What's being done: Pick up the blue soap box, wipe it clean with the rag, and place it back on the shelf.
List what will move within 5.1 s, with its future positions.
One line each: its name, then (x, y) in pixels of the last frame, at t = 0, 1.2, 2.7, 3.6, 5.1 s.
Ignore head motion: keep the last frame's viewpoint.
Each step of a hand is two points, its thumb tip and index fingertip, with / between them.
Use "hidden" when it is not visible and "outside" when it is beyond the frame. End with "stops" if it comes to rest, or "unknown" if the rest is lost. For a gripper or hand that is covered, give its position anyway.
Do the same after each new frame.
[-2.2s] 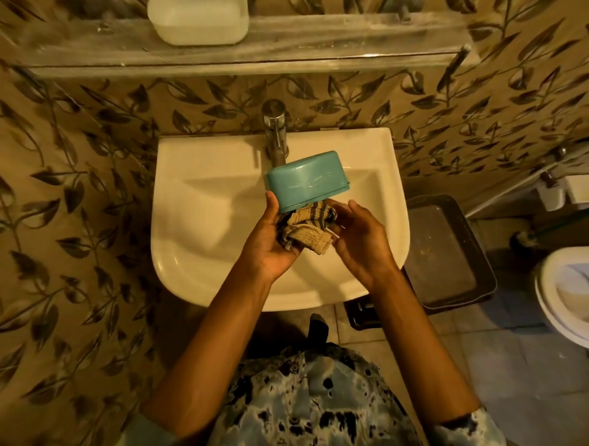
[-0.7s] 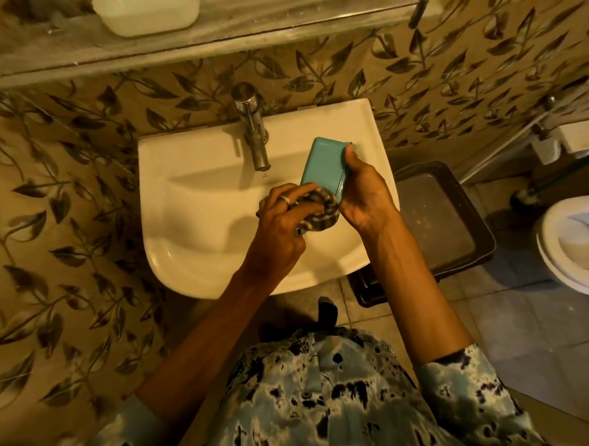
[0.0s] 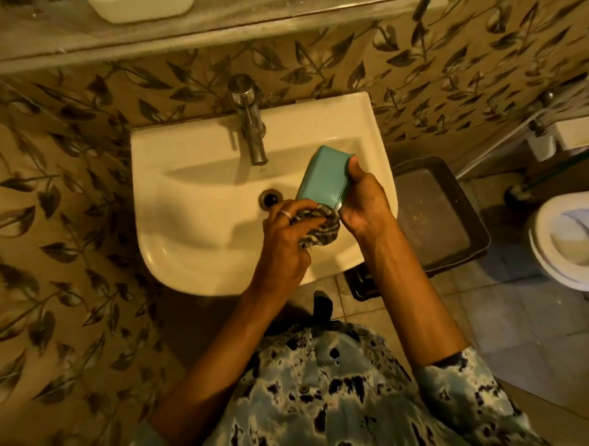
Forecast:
blue plastic soap box: (325, 178) (319, 193) (331, 178) (291, 167) (306, 172)
checkered rag: (318, 226) (293, 161) (215, 192) (338, 202) (278, 149)
left hand: (296, 245)/(320, 214) (296, 149)/(297, 147) (199, 170)/(206, 160) (330, 213)/(338, 182) (311, 179)/(282, 129)
right hand: (348, 159)/(324, 164) (326, 173)/(331, 199) (343, 217)/(337, 194) (331, 194)/(328, 209) (321, 147)/(298, 159)

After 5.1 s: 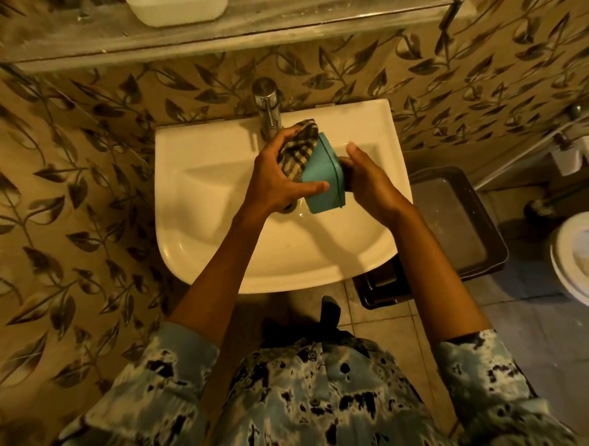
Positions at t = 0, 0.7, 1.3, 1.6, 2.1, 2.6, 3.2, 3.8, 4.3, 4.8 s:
blue plastic soap box: (324, 175) (335, 178) (337, 173) (357, 189) (350, 167) (359, 191) (353, 200) (360, 166) (344, 175) (333, 180)
checkered rag: (298, 151) (326, 164) (338, 188) (365, 156) (357, 180) (290, 127) (316, 154) (328, 168) (308, 118) (309, 128)
left hand: (329, 182)/(302, 132) (327, 175)/(331, 151) (336, 200)/(341, 178) (357, 168)/(364, 156) (349, 187)/(356, 170) (276, 84)/(288, 79) (319, 147)/(313, 141) (321, 153)/(310, 145) (306, 118)/(303, 111) (303, 121)/(305, 118)
right hand: (341, 151)/(316, 162) (339, 178)/(322, 160) (355, 182)/(335, 172) (363, 182)/(349, 169) (367, 179)/(353, 164) (404, 166)/(360, 162) (394, 181)/(349, 173) (406, 160)/(361, 146) (372, 161)/(343, 157) (356, 164)/(328, 159)

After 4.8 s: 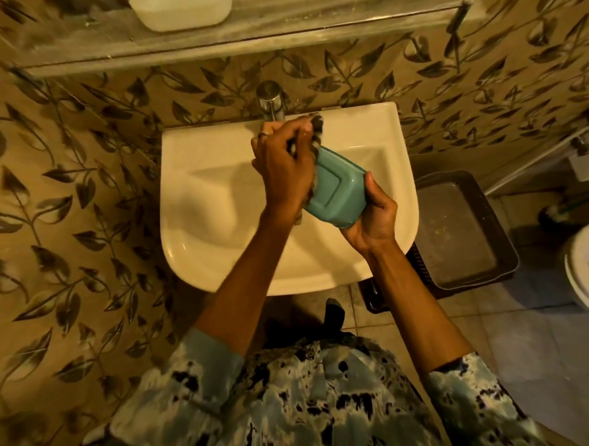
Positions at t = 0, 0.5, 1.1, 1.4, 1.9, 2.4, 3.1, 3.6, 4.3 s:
blue plastic soap box: (336, 187) (354, 179) (336, 184) (335, 166) (342, 184) (363, 183) (337, 181) (326, 159) outside
checkered rag: (310, 135) (339, 146) (305, 149) (340, 165) (306, 150) (267, 227) (228, 116) (188, 120) (188, 120)
left hand: (305, 127)/(308, 123) (331, 153)/(337, 133) (301, 157)/(303, 141) (339, 177)/(342, 158) (307, 145)/(323, 131) (275, 211)/(286, 208) (224, 122)/(221, 107) (301, 138)/(303, 158) outside
right hand: (358, 171)/(332, 164) (375, 163)/(346, 155) (362, 170)/(337, 160) (367, 155)/(342, 151) (350, 194)/(341, 198) (369, 189)/(362, 189) (334, 179)/(329, 175) (312, 182)/(320, 181) outside

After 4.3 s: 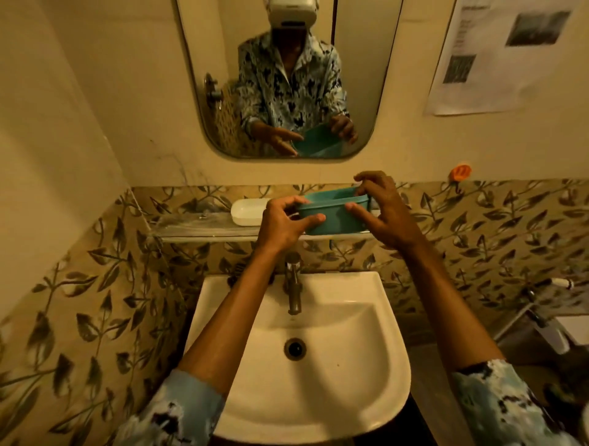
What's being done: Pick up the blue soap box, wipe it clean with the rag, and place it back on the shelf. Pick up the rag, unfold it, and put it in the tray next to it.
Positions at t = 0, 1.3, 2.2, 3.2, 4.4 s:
checkered rag: (239, 273) (239, 273) (254, 279) (246, 293) (332, 316)
left hand: (323, 218)/(312, 203) (288, 268)/(287, 271) (243, 269)/(239, 267) (233, 265)/(234, 258) (303, 316)/(294, 311)
right hand: (347, 204)/(352, 200) (337, 248)/(349, 232) (281, 317)/(282, 305) (267, 320)/(267, 311) (355, 267)/(352, 278)

